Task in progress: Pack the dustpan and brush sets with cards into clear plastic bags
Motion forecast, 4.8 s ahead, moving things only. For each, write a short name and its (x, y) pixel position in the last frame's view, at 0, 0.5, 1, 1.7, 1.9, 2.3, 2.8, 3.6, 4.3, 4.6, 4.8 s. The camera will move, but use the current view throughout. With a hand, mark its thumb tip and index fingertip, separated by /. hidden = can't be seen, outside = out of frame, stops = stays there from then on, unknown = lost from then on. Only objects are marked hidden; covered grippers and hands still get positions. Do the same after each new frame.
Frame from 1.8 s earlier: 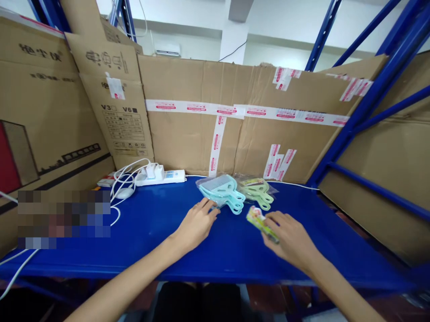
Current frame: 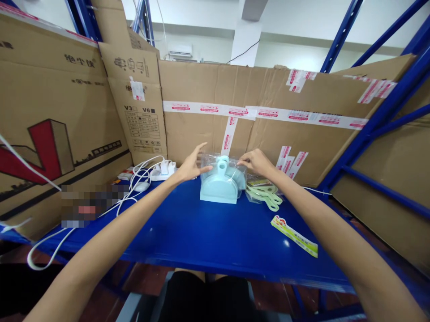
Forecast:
light blue dustpan: (219, 186) (220, 185) (216, 187) (223, 214) stops
light blue dustpan: (236, 182) (237, 181) (235, 181) (232, 196) stops
clear plastic bag: (222, 174) (222, 173) (221, 168) (228, 199) (226, 199) (215, 199) (228, 197) (249, 194) (218, 203) (220, 197) (230, 187)
left hand: (211, 168)/(207, 147) (209, 169)/(207, 163) (207, 157)/(205, 159) (210, 209)/(216, 201) (205, 202)/(210, 199) (185, 197)/(193, 188) (221, 200)/(225, 199) (233, 168)/(237, 169) (195, 224)/(212, 215) (198, 208)/(210, 204) (221, 215)/(235, 209)
right hand: (235, 163)/(237, 165) (240, 163)/(239, 165) (242, 165)/(242, 167) (255, 202)/(249, 204) (269, 210)/(258, 209) (254, 217)/(241, 208) (254, 201)/(244, 196) (270, 169)/(262, 171) (238, 215)/(233, 203) (243, 196)/(236, 195) (263, 188)/(251, 185)

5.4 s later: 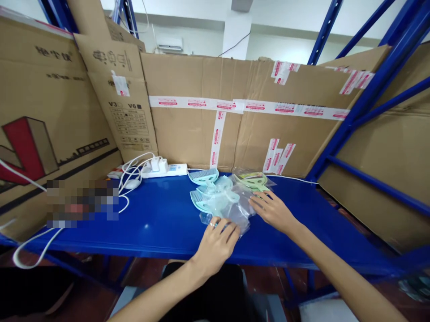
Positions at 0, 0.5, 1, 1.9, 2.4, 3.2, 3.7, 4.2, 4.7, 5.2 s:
light blue hand brush: (204, 177) hidden hidden (201, 175) (198, 178) (197, 177) (197, 176) (205, 173) (207, 179) (204, 188)
clear plastic bag: (230, 204) (227, 165) (195, 179) (155, 192) (156, 190) (165, 188) (159, 192) (153, 192) stops
clear plastic bag: (233, 218) (224, 175) (192, 188) (156, 196) (155, 194) (164, 193) (159, 196) (154, 197) stops
left hand: (235, 232)/(242, 227) (205, 157)/(203, 136) (184, 162)/(182, 162) (161, 218)/(179, 197) (159, 210)/(180, 206) (144, 204)/(163, 190) (159, 212)/(169, 192) (210, 201)/(215, 199) (204, 193)/(206, 194) (203, 197)/(209, 194)
right hand: (258, 205)/(247, 202) (252, 150)/(245, 155) (217, 170)/(215, 166) (216, 186)/(213, 180) (203, 189)/(203, 178) (203, 185)/(201, 178) (203, 184)/(203, 181) (212, 182)/(212, 175) (216, 193)/(220, 194) (216, 203)/(218, 203)

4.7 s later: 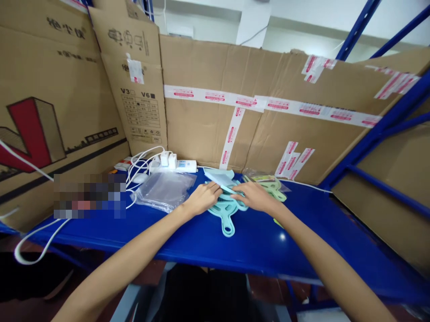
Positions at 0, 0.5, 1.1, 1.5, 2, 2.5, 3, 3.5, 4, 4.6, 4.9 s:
light blue dustpan: (224, 211) (224, 211) (224, 211) (224, 211) (219, 207) (216, 219) (212, 172) (214, 172) (222, 172) (226, 161) (216, 168)
light blue dustpan: (205, 178) (205, 178) (205, 178) (205, 178) (205, 178) (205, 178) (205, 178) (205, 178) (227, 178) (233, 170) (219, 174)
light blue hand brush: (222, 180) (221, 191) (229, 166) (211, 166) (217, 197) (220, 210) (215, 164) (218, 157) (242, 169) (247, 177) (241, 177)
light blue hand brush: (224, 208) (224, 208) (224, 208) (224, 208) (218, 202) (217, 215) (213, 167) (216, 162) (241, 173) (246, 181) (240, 180)
left hand: (216, 194)/(218, 195) (221, 200)/(227, 198) (202, 180)/(208, 180) (202, 180)/(207, 183) (192, 174)/(196, 179) (194, 176)/(198, 180) (200, 182)/(204, 185) (205, 188)/(211, 188) (222, 187)/(227, 177) (217, 181)/(224, 171) (212, 183)/(216, 173)
right hand: (230, 195)/(233, 196) (233, 207)/(234, 207) (235, 173)/(234, 173) (215, 174)/(214, 171) (216, 217)/(219, 212) (234, 238)/(227, 230) (219, 178)/(221, 171) (214, 169)/(218, 164) (237, 181)/(238, 182) (242, 189)/(243, 181) (237, 186)/(237, 183)

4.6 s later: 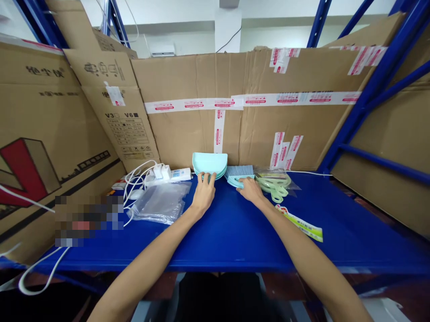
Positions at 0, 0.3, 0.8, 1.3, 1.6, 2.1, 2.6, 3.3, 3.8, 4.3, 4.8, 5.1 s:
light blue dustpan: (210, 165) (204, 173) (203, 174) stops
light blue dustpan: (210, 172) (203, 178) (200, 178) (199, 178) (198, 178) hidden hidden hidden hidden hidden hidden hidden
light blue hand brush: (239, 176) (233, 177) stops
green dustpan and brush sets: (274, 183) (274, 183) (274, 183) (274, 183) (274, 183) (263, 182) (271, 179) (251, 191) (248, 195) (249, 192) (247, 196) (247, 197)
bunch of clear plastic bags: (274, 179) (274, 179) (274, 179) (274, 179) (274, 179) (258, 178) (266, 177) (245, 192) (244, 195) (245, 191) (243, 196) (244, 197)
left hand: (210, 185)/(215, 174) (207, 188)/(209, 177) (211, 192)/(213, 177) (205, 194)/(216, 180) (212, 192)/(213, 179) (214, 182)/(211, 177) (209, 179)/(213, 178) (219, 186)/(221, 177) (223, 193)/(226, 186) (226, 194)/(232, 185) (225, 195)/(224, 177) (223, 196)/(228, 187)
right hand: (238, 189)/(238, 181) (232, 187)/(232, 183) (225, 180)/(230, 182) unknown

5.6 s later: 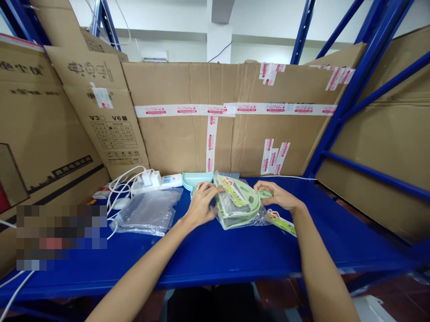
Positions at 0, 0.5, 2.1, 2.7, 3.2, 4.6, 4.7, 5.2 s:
green dustpan and brush sets: (239, 201) (239, 198) (257, 185) stops
bunch of yellow-green label cards: (232, 191) (228, 189) (223, 193) (223, 204) (215, 205) (282, 225) stops
bunch of clear plastic bags: (236, 201) (237, 199) (254, 182) stops
left hand: (215, 203)/(225, 191) (213, 200)/(227, 190) (214, 201)/(215, 196) (211, 204)/(217, 202) (211, 206)/(213, 207) (218, 203)/(221, 205) (218, 201)/(221, 204) (218, 200)/(221, 201)
right hand: (258, 205)/(256, 195) (260, 202)/(258, 192) (264, 195)/(267, 190) (235, 202)/(227, 199) (227, 210)/(220, 204) (271, 195)/(278, 190) (266, 193)/(275, 193) (272, 192)/(275, 188)

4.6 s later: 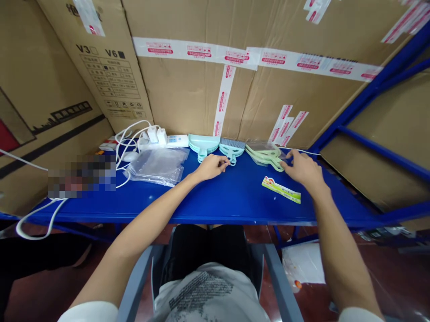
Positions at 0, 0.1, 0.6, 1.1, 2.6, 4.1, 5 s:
green dustpan and brush sets: (265, 156) (266, 155) (268, 155) hidden (229, 168) (217, 159) (235, 193)
bunch of clear plastic bags: (262, 150) (263, 149) (264, 150) hidden (229, 177) (219, 147) (220, 145)
left hand: (228, 165)/(230, 167) (227, 164)/(230, 166) (227, 162)/(230, 164) (232, 165)/(242, 156) (220, 171)/(219, 173) (213, 165)/(195, 130) (217, 207)/(229, 186)

